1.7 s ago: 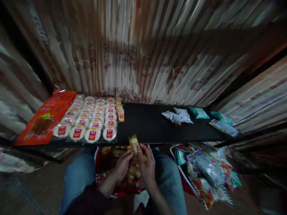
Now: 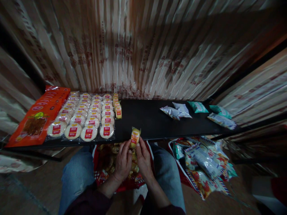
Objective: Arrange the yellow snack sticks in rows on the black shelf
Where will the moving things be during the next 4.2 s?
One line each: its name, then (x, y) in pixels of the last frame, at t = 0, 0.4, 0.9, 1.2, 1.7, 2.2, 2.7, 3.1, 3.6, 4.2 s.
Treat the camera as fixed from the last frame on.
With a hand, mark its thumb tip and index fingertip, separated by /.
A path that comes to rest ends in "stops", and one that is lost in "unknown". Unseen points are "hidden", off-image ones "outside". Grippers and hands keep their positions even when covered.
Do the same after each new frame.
yellow wrapped snack stick: (135, 137) (134, 135) (132, 130) (128, 125) (124, 117) (121, 115) stops
left hand: (129, 151)/(131, 140) (128, 151)/(130, 140) (127, 145)/(131, 138) (124, 137)/(128, 133) (123, 130)/(126, 124) (121, 130)/(123, 121) stops
right hand: (138, 143)/(137, 136) (136, 141)/(135, 135) (135, 136)/(133, 131) (130, 131)/(129, 126) (127, 122)/(125, 119) (124, 121)/(123, 119) (124, 120)/(122, 118) (124, 119)/(123, 117) (125, 113)/(123, 111) (125, 111)/(124, 110)

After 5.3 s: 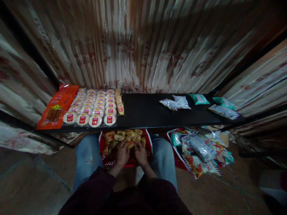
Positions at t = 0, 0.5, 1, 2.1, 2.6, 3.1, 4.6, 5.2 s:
yellow wrapped snack stick: (130, 145) (129, 143) (128, 142) hidden hidden (126, 144) (128, 123) (126, 122)
left hand: (126, 148)/(130, 144) (125, 143)/(124, 142) (123, 141)/(121, 141) (124, 138)/(123, 136) unknown

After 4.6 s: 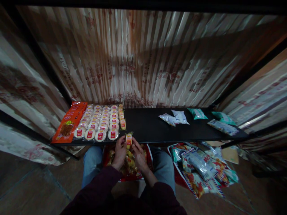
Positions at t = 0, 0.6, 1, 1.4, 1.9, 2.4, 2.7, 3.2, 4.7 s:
yellow wrapped snack stick: (129, 139) (127, 139) (128, 140) (127, 141) (126, 142) (126, 138) (125, 133) (124, 127) (123, 126)
left hand: (126, 143)/(125, 137) (129, 141)/(128, 138) (128, 141)/(128, 140) (127, 142)/(127, 141) (126, 144)/(126, 141) (124, 139)/(124, 137) (124, 137)/(125, 134) (123, 135)/(125, 130) (122, 137)/(123, 127)
right hand: (133, 145)/(131, 138) (132, 145)/(132, 138) (134, 145)/(132, 139) (133, 145)/(132, 140) (131, 146)/(128, 141) (126, 144)/(127, 139) (128, 138)/(128, 132) (127, 131)/(126, 127) (127, 121)/(125, 120)

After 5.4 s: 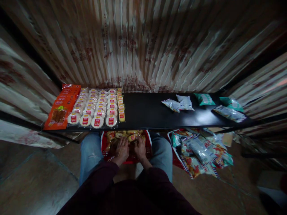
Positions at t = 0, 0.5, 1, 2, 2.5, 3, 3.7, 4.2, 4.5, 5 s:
yellow wrapped snack stick: (132, 137) (133, 138) (133, 137) (132, 136) (131, 135) (131, 134) (132, 133) (130, 129) (129, 128) (125, 121)
left hand: (127, 148)/(128, 140) (129, 147)/(131, 138) (130, 144)/(133, 137) (133, 141)/(132, 136) (128, 140)/(130, 137) unknown
right hand: (137, 142)/(135, 136) (137, 141)/(135, 135) (137, 140)/(138, 134) (138, 141)/(136, 134) (137, 140)/(135, 134) (137, 141)/(135, 133) (139, 140)/(135, 133) (134, 136)/(132, 130) (130, 132)/(129, 128) (127, 123)/(126, 120)

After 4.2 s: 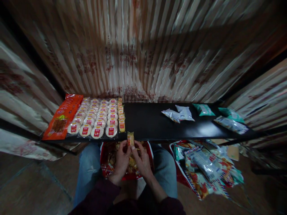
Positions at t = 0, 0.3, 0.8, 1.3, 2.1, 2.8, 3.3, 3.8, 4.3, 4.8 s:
yellow wrapped snack stick: (130, 140) (130, 139) (125, 131) (124, 130) stops
left hand: (131, 146)/(129, 142) (128, 148)/(126, 140) (123, 142)/(123, 134) (121, 141)/(122, 132) (122, 137)/(121, 127) (122, 134)/(120, 125) (121, 135)/(120, 125) (123, 134)/(120, 124) stops
right hand: (134, 147)/(133, 142) (130, 143)/(129, 138) (127, 133)/(126, 130) (126, 131)/(124, 128) (125, 131)/(124, 127) (129, 126)/(129, 122) (127, 119)/(126, 116) (129, 117)/(128, 115) (130, 113)/(129, 111) (129, 108)/(127, 107)

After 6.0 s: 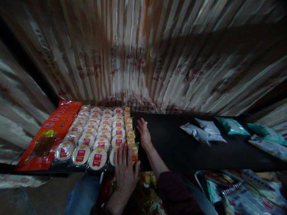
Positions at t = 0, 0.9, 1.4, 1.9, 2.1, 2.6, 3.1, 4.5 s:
left hand: (135, 160)/(131, 146) (151, 210)/(156, 196) (127, 190)/(124, 176) (126, 192)/(126, 178) (126, 193)/(125, 179) (126, 195)/(127, 180) (126, 195)/(127, 180) (124, 178)/(123, 172)
right hand: (147, 122)/(142, 118) (158, 194)/(153, 183) (151, 196)/(148, 187) unknown

